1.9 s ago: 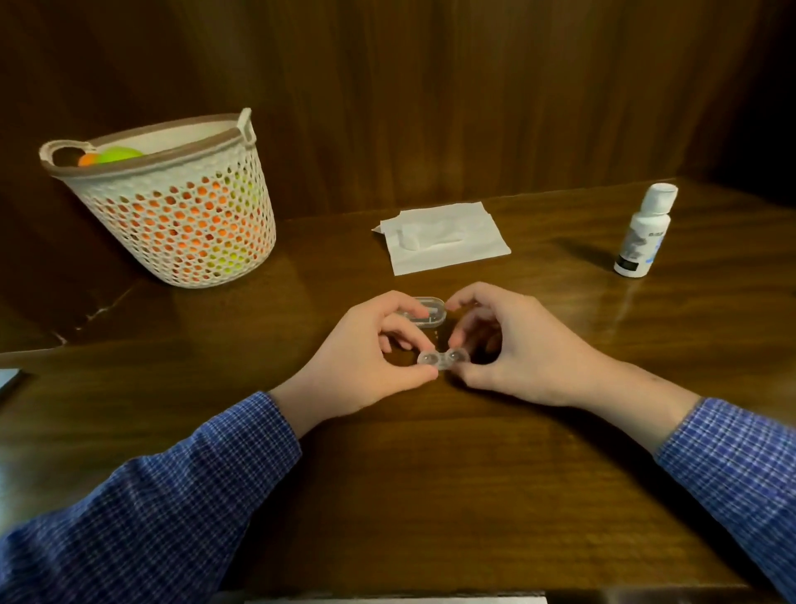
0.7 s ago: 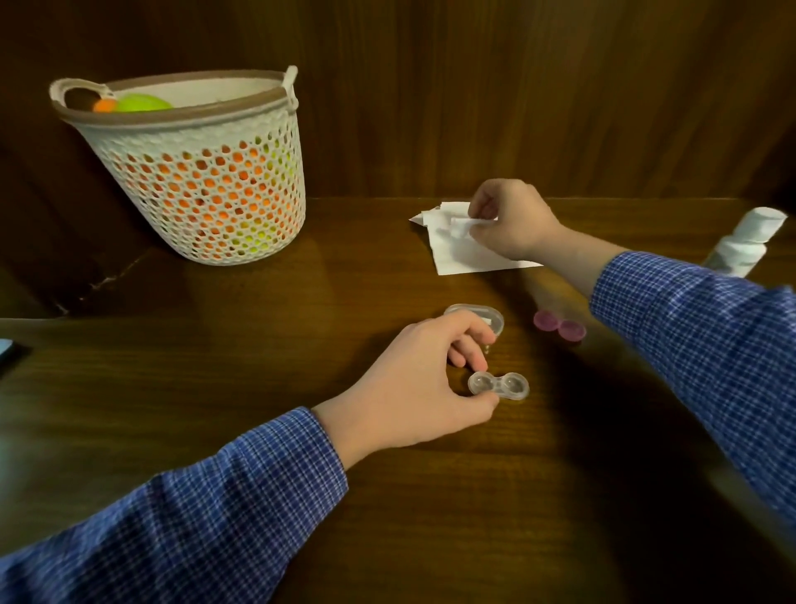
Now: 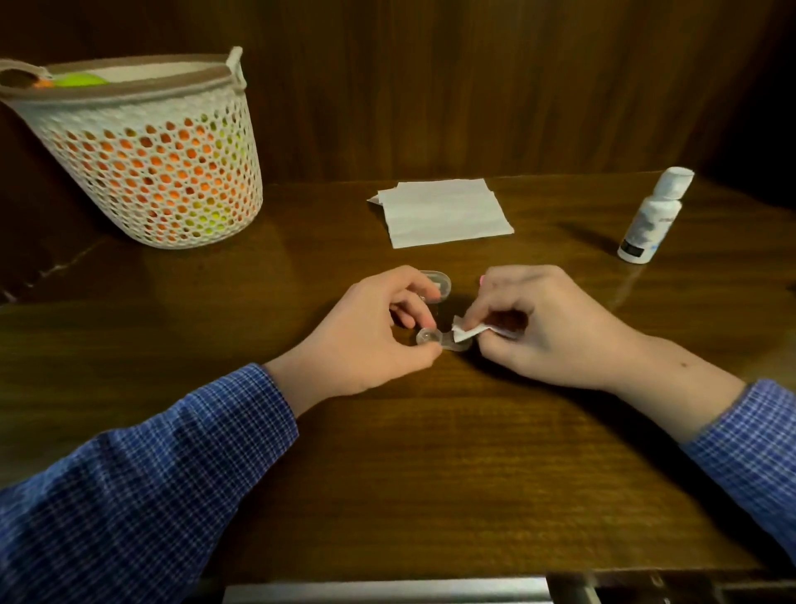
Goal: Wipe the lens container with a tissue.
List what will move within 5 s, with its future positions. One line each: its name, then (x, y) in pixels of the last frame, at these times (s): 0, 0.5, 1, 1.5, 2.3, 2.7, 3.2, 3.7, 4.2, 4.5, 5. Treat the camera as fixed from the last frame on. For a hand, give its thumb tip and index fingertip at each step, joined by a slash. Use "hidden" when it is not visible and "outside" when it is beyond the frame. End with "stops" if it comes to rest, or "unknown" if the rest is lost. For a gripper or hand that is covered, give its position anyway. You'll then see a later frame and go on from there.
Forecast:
clear two-well contact lens case: (445, 339) (441, 337) (439, 333) (436, 305) (438, 308) (439, 315) (436, 298) (440, 317) (437, 300) (438, 305) (440, 313)
small folded white tissue: (483, 329) (492, 314) (491, 337) (492, 318) (492, 317) (488, 324) (491, 306) (497, 321) (499, 301) (493, 316) (489, 326)
left hand: (442, 347)/(445, 294) (437, 346)/(439, 289) (436, 342)/(433, 287) (443, 328)/(452, 294) (445, 323)/(459, 313) (443, 333)/(456, 309) (447, 319)/(459, 304) (446, 335)/(456, 316) (448, 317)/(462, 301) (451, 322)/(463, 308) (451, 333)/(462, 313)
right hand: (471, 337)/(454, 332) (472, 314)/(456, 307) (459, 346)/(439, 338) (458, 325)/(442, 324) (457, 318)/(433, 311) (457, 331)/(440, 334) (466, 308)/(446, 296) (456, 327)/(438, 332) (488, 287)/(465, 288) (474, 304)/(459, 298) (458, 314)/(459, 317)

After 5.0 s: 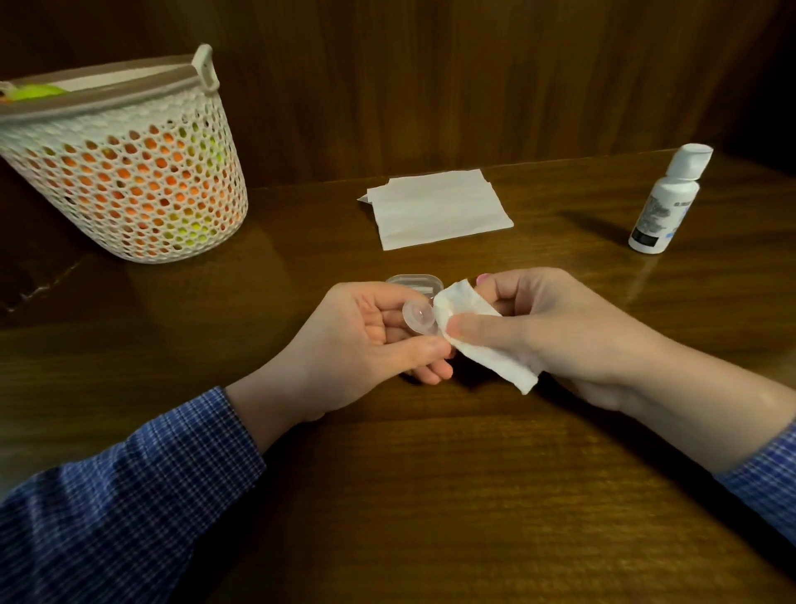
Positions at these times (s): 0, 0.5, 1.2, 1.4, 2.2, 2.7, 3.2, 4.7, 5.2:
clear two-well contact lens case: (429, 324) (421, 308) (429, 325) (429, 323) (420, 308) (425, 319) (424, 325) (428, 327) (431, 348)
small folded white tissue: (483, 338) (494, 300) (485, 293) (483, 314) (491, 292) (477, 346) (469, 342) (473, 331) (495, 284)
left hand: (441, 346)/(453, 323) (430, 328)/(455, 316) (441, 346)/(467, 330) (435, 345)/(461, 328) (427, 327)/(447, 316) (430, 341)/(450, 321) (431, 346)/(443, 323) (435, 349)/(446, 325) (443, 362)/(450, 331)
right hand: (448, 326)/(451, 327) (468, 302)/(455, 301) (453, 299)/(445, 296) (456, 305)/(434, 307) (461, 309)/(464, 270) (454, 347)/(427, 330) (444, 354)/(420, 348) (447, 345)/(435, 362) (471, 289)/(466, 298)

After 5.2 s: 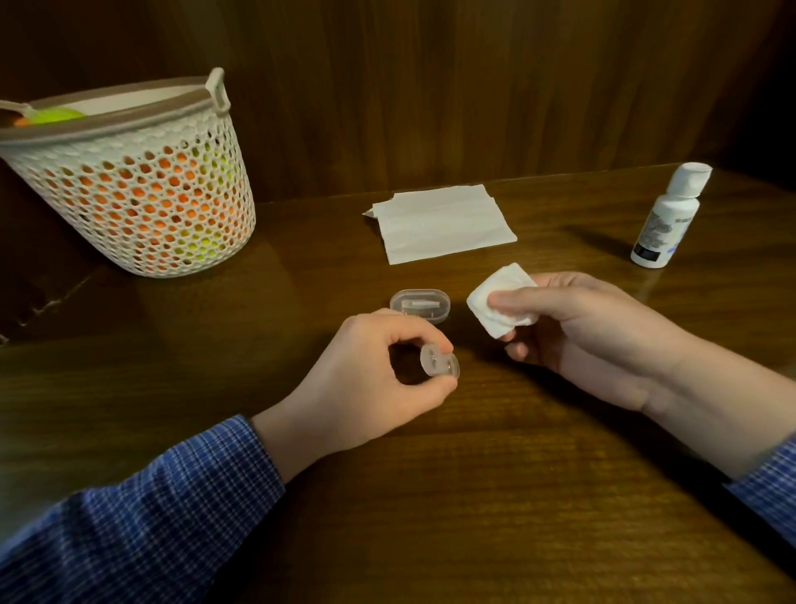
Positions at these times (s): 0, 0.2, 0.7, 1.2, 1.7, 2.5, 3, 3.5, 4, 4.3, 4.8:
clear two-well contact lens case: (439, 362) (432, 369) (432, 379) (436, 375) (446, 329) (436, 328) (435, 334) (441, 335) (433, 330) (438, 337) (433, 323)
small folded white tissue: (502, 300) (498, 306) (501, 311) (467, 398) (491, 359) (478, 357) (476, 362) (489, 342) (470, 360) (481, 350) (475, 339)
left hand: (451, 376)/(458, 345) (451, 373)/(451, 353) (427, 394)/(439, 299) (434, 400)/(452, 364) (439, 333)/(467, 357) (443, 343)/(470, 351) (437, 353)/(461, 347) (440, 353)/(465, 354) (440, 346)/(461, 357) (438, 355)/(465, 349) (436, 338)/(460, 343)
right hand: (479, 305)/(474, 314) (475, 312)/(476, 325) (475, 314)/(466, 328) (445, 408)/(416, 396) (465, 348)/(440, 340) (462, 363)/(441, 340) (458, 364)/(425, 358) (468, 362)/(460, 372) (464, 359)/(430, 356) (459, 356)/(444, 373) (466, 342)/(438, 341)

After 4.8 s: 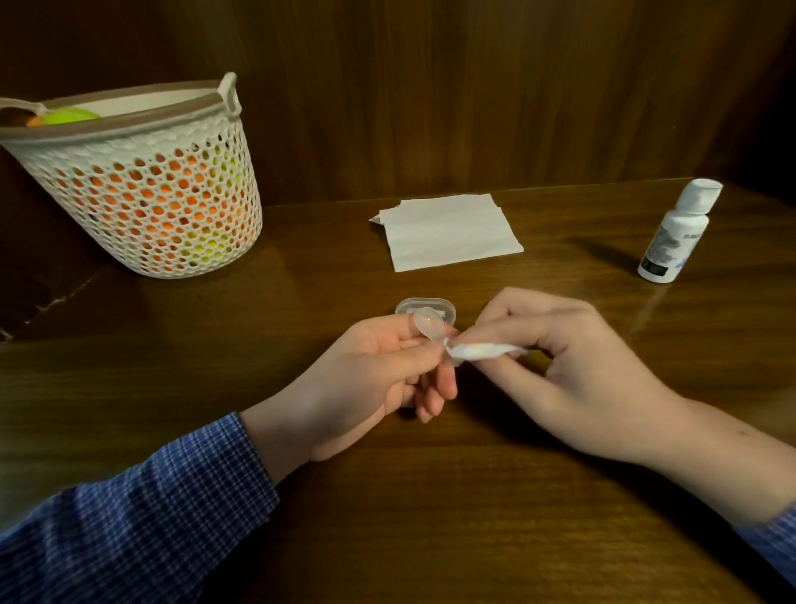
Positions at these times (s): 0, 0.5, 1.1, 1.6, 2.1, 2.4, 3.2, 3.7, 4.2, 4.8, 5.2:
clear two-well contact lens case: (439, 334) (443, 350) (438, 324) (442, 341) (441, 349) (442, 358) (410, 355) hidden hidden (397, 348) hidden
small folded white tissue: (483, 351) (478, 375) (490, 318) (484, 350) (478, 377) (494, 358) (566, 251) (556, 280) (547, 291) (539, 336) (535, 337)
pink lens case cap: (525, 313) (525, 313) (525, 313) (525, 313) (525, 313) (525, 313) (525, 313) (525, 313) (520, 335) (510, 362) (502, 346)
left hand: (442, 348)/(466, 354) (448, 369)/(467, 381) (435, 340)/(459, 340) (446, 359)/(467, 360) (445, 360)/(464, 378) (449, 377)/(468, 371) (412, 358)/(423, 322) (509, 340)/(507, 296) (523, 348)/(497, 312) (542, 356)/(517, 351) (518, 355)/(528, 332)
right hand: (473, 354)/(445, 352) (463, 380)/(436, 386) (471, 332)/(455, 334) (461, 360)/(463, 389) (470, 377)/(437, 374) (476, 376)/(470, 388) (550, 258)/(546, 257) (550, 280)/(535, 283) (533, 293)/(538, 299) (515, 347)/(519, 353) (511, 348)/(507, 349)

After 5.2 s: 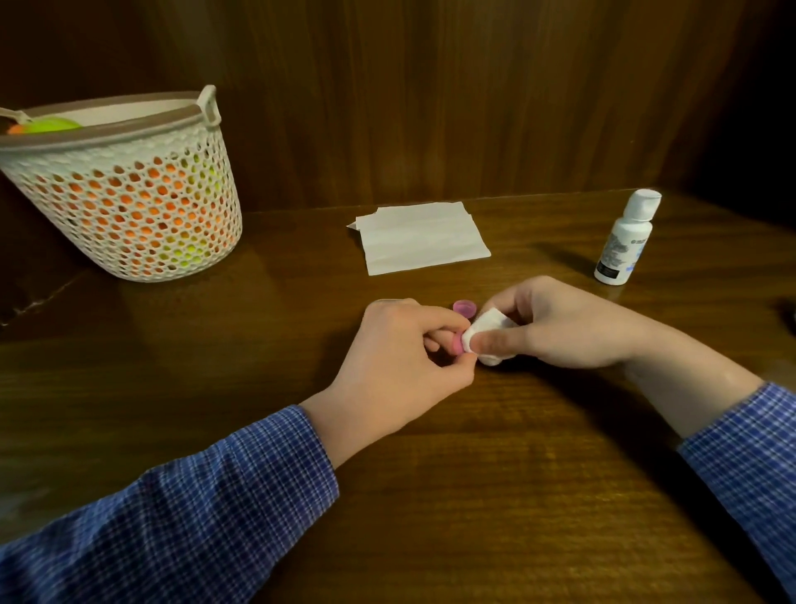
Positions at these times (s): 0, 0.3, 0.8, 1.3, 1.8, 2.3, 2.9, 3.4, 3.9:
small folded white tissue: (490, 334) (493, 319) (488, 306) (495, 288) (489, 297) (492, 295) (488, 299) (500, 273) (488, 308)
pink lens case cap: (460, 342) (461, 321) (458, 326) (466, 307) (455, 314) (467, 317) (453, 311) (463, 307) (451, 312)
left hand: (474, 350)/(483, 330) (461, 339)/(471, 298) (455, 327)/(481, 329) (471, 341)/(468, 295) (449, 321)/(468, 314) (456, 318)/(475, 315) (446, 317)/(469, 323) (451, 307)/(480, 304) (446, 326)/(458, 299)
right hand: (468, 344)/(465, 346) (468, 326)/(465, 336) (459, 316)/(454, 310) (468, 293)/(467, 315) (457, 299)/(456, 303) (464, 299)/(459, 313) (456, 298)/(458, 309) (478, 276)/(471, 280) (467, 315)/(449, 314)

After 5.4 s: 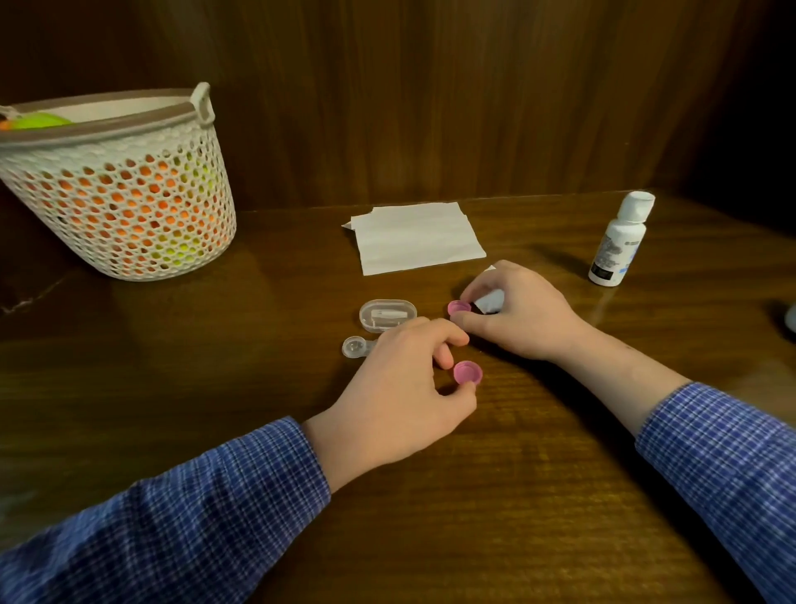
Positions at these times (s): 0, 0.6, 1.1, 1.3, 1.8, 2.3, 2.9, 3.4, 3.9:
small folded white tissue: (490, 299) (481, 281) (493, 265) (476, 283) (477, 298) (479, 311) (477, 315) (482, 303) (485, 300)
pink lens case cap: (459, 309) (437, 299) (441, 299) (441, 303) (445, 319) (441, 319) (452, 302) stops
left hand: (478, 378)/(479, 332) (422, 285)/(466, 308) (437, 296)/(461, 310) (443, 300)/(467, 303) (434, 304)/(456, 326) (437, 292)/(445, 342) (447, 320)/(459, 281) (441, 316)/(454, 302) (441, 303)/(461, 297)
right hand: (442, 307)/(456, 304) (432, 307)/(434, 288) (472, 263)/(467, 237) (446, 294)/(447, 270) (444, 303)/(438, 302) (442, 307)/(433, 301) (447, 312)/(430, 319) (445, 299)/(445, 297) (448, 298)/(441, 297)

